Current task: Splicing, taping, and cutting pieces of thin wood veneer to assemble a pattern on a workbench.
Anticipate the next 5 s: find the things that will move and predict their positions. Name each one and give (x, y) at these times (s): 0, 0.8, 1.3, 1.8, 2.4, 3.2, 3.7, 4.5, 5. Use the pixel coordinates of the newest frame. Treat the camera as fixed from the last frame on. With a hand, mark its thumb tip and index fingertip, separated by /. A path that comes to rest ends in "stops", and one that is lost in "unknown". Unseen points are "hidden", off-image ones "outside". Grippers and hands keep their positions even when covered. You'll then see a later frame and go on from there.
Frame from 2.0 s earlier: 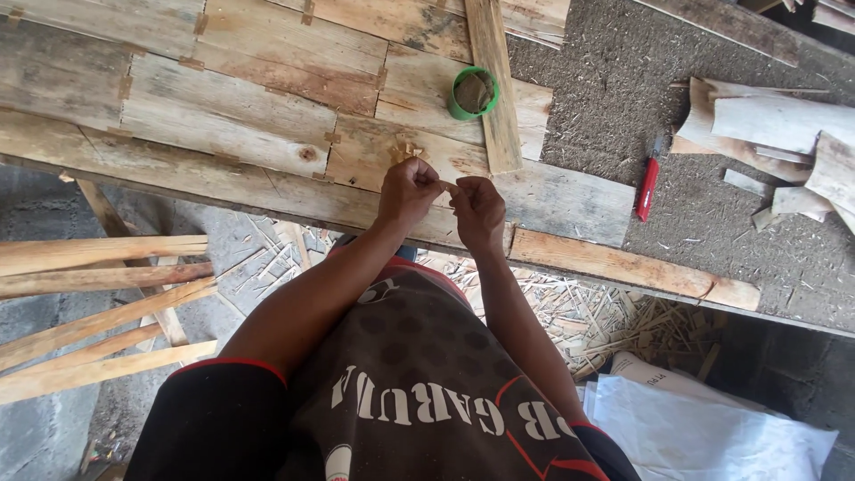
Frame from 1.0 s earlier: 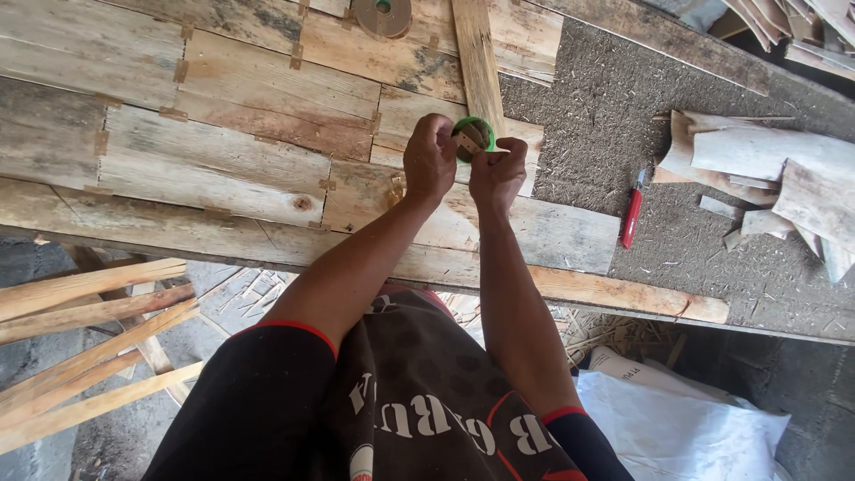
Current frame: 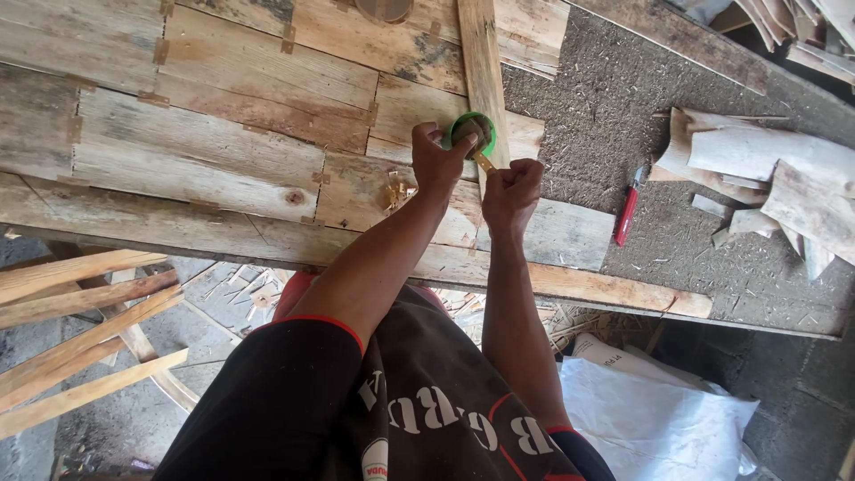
small brown tape piece: (482, 162) (476, 146) (471, 137) (469, 134) (417, 149) (381, 201) (363, 179) (349, 155) (352, 149)
left hand: (473, 138)/(434, 127) (464, 133)/(463, 114) (464, 129)/(466, 105) (461, 119)/(452, 90) (404, 149)/(406, 148) (371, 201)/(372, 197) (346, 213)/(347, 206) (353, 203)/(352, 173) (356, 201)/(355, 170)
right hand: (496, 170)/(514, 167) (488, 150)/(506, 140) (469, 178)/(473, 135) (473, 187)/(478, 136) (455, 178)/(458, 154) (388, 202)/(389, 203) (374, 165)/(378, 163) (358, 143)/(364, 141) (361, 140)/(365, 137)

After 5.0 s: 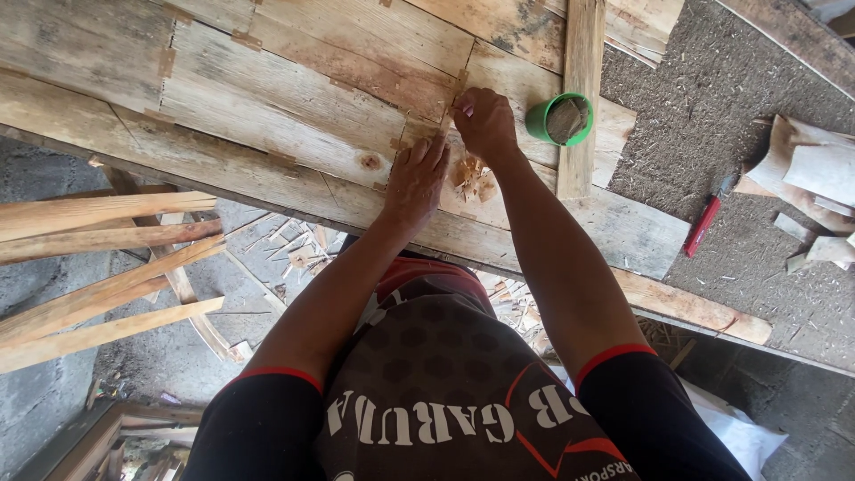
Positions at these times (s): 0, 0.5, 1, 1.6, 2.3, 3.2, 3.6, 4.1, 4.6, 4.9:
small brown tape piece: hidden hidden hidden hidden hidden hidden hidden (488, 210) (520, 206) (547, 188)
left hand: (436, 174)/(444, 141) (437, 175)/(443, 139) (436, 174)/(441, 138) (435, 173)/(440, 137) (394, 233)/(393, 220) (316, 271)/(334, 279) (352, 250)/(341, 245) (439, 218)/(427, 210) (524, 212)/(519, 207) (547, 189)/(545, 184)
right hand: (455, 111)/(458, 108) (454, 109)/(459, 108) (457, 99)/(471, 100) (440, 119)/(469, 104) (451, 104)/(474, 106) (498, 179)/(500, 165) (483, 214)/(481, 198) (491, 221)/(493, 219) (527, 209)/(526, 202) (546, 194)/(546, 185)

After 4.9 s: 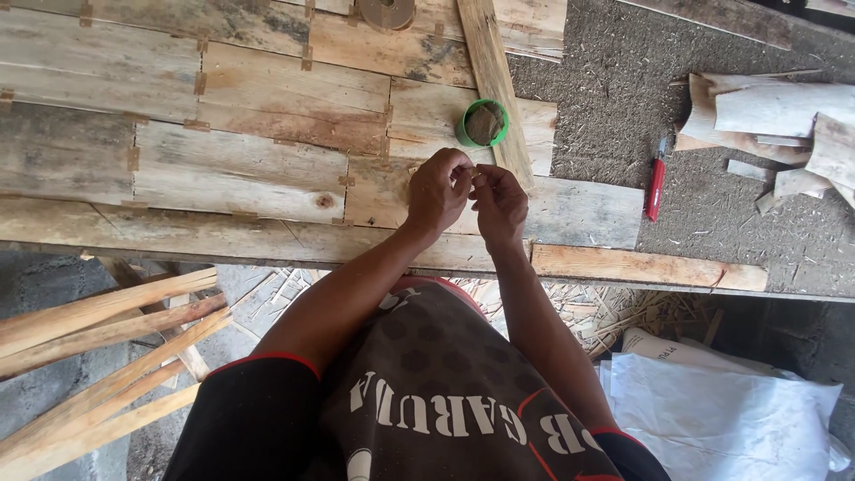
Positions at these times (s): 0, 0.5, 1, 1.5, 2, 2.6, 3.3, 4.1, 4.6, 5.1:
small brown tape piece: (474, 171) (483, 146) (480, 118) (485, 127) (485, 130) (487, 121) (484, 121) (472, 113) (462, 108) (401, 126)
left hand: (470, 171)/(467, 167) (476, 134)/(475, 135) (474, 110)/(471, 97) (482, 117)/(448, 107) (478, 117)/(447, 108) (466, 102)/(444, 100) (472, 116)/(462, 90) (466, 107)/(462, 87) (450, 104)/(444, 89) (397, 138)/(394, 135)
right hand: (479, 178)/(478, 170) (488, 151)/(489, 149) (488, 123)/(498, 118) (488, 121)/(505, 119) (484, 127)/(503, 126) (498, 129)/(514, 126) (493, 124)/(509, 118) (470, 162)/(478, 110) (477, 164)/(489, 115) (407, 121)/(413, 111)

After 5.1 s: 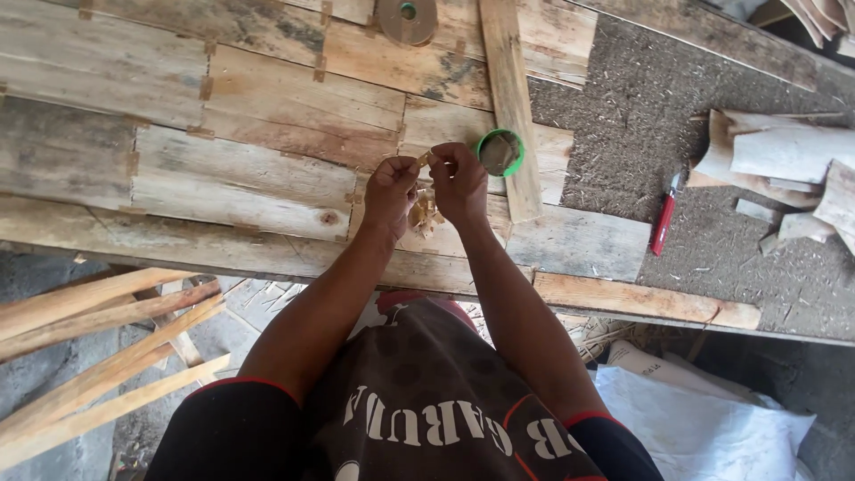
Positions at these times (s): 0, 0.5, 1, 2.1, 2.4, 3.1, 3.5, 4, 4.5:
small brown tape piece: (425, 159) (400, 136) (404, 101) (403, 91) (403, 86) (400, 81) (400, 76) stops
left hand: (418, 167)/(416, 164) (399, 144)/(396, 142) (392, 139)/(395, 117) (400, 139)/(403, 102) (399, 138)/(402, 101) (401, 129)/(398, 95) (401, 128)/(405, 96) (402, 132)/(403, 101) (398, 135)/(400, 100)
right hand: (433, 158)/(440, 148) (411, 128)/(413, 130) (417, 92)/(415, 92) (407, 81)/(412, 78) (412, 72)/(419, 67) (400, 76)/(419, 68) stops

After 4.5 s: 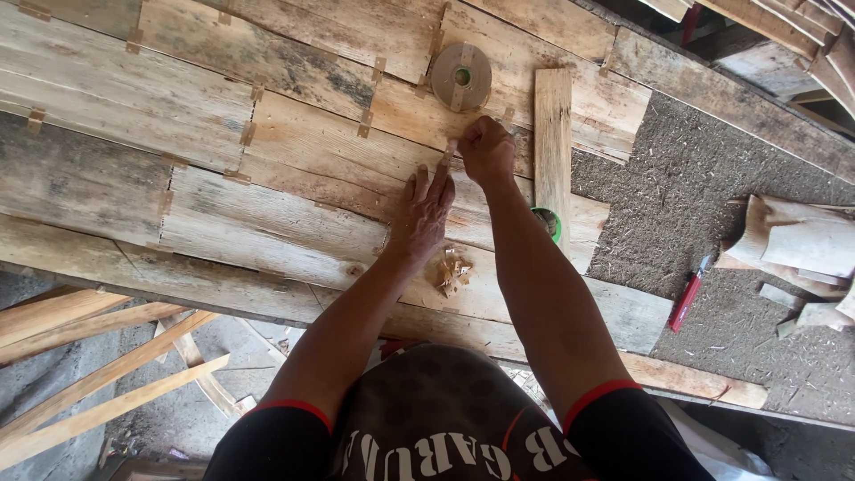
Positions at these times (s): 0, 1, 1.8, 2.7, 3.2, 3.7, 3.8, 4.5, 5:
small brown tape piece: (452, 148) (446, 162) (448, 158) (442, 157) (445, 170) (467, 196) stops
left hand: (438, 207)/(445, 175) (451, 209)/(437, 178) (447, 207)/(436, 180) (437, 206)/(444, 172) (450, 213)/(438, 167) (414, 241)/(395, 208) (389, 265)/(376, 243) (425, 386)/(407, 387) (432, 412)/(419, 387)
right hand: (449, 144)/(469, 144) (446, 158)/(471, 143) (451, 151)/(467, 140) (445, 141)/(466, 140) (451, 174)/(468, 146) (452, 264)/(466, 241) (457, 310)/(466, 294) (478, 415)/(480, 410) (495, 435)/(480, 430)

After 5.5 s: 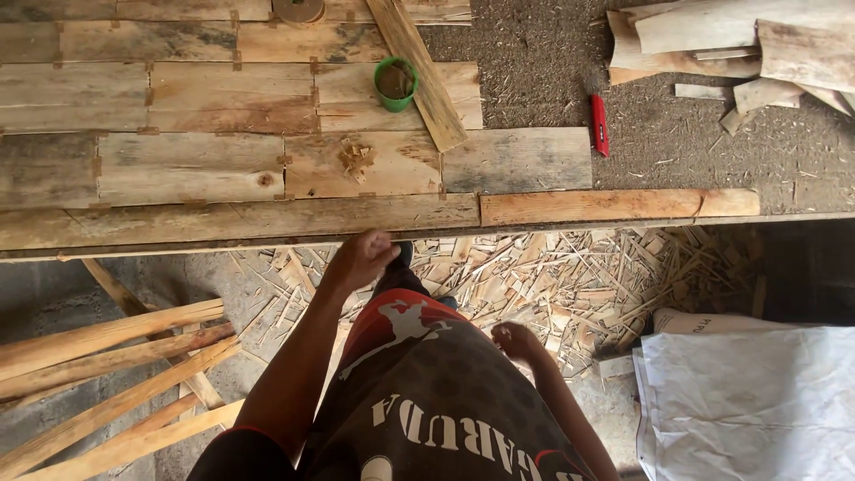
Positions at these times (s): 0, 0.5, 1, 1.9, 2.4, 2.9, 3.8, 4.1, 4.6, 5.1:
long flat wooden strip: (413, 61) (413, 61) (401, 80) (471, 73) (771, 75) (781, 130) (763, 120) stops
left hand: (397, 250)/(388, 239) (393, 181)/(382, 165) (392, 210)/(395, 202) (444, 206)/(440, 188) (466, 213)/(460, 186) (452, 211)/(444, 187) (416, 196)/(408, 171) (441, 190)/(425, 158) (409, 176)/(398, 160) (316, 225)/(317, 220)
right hand: (494, 327)/(494, 330) (449, 193)/(460, 171) (426, 166)/(459, 121) (525, 154)/(551, 108) (692, 157)/(734, 161) (717, 166)/(726, 197) (587, 154)/(614, 131) (591, 160)/(622, 134) (549, 159)/(560, 134) (386, 173)/(382, 164)

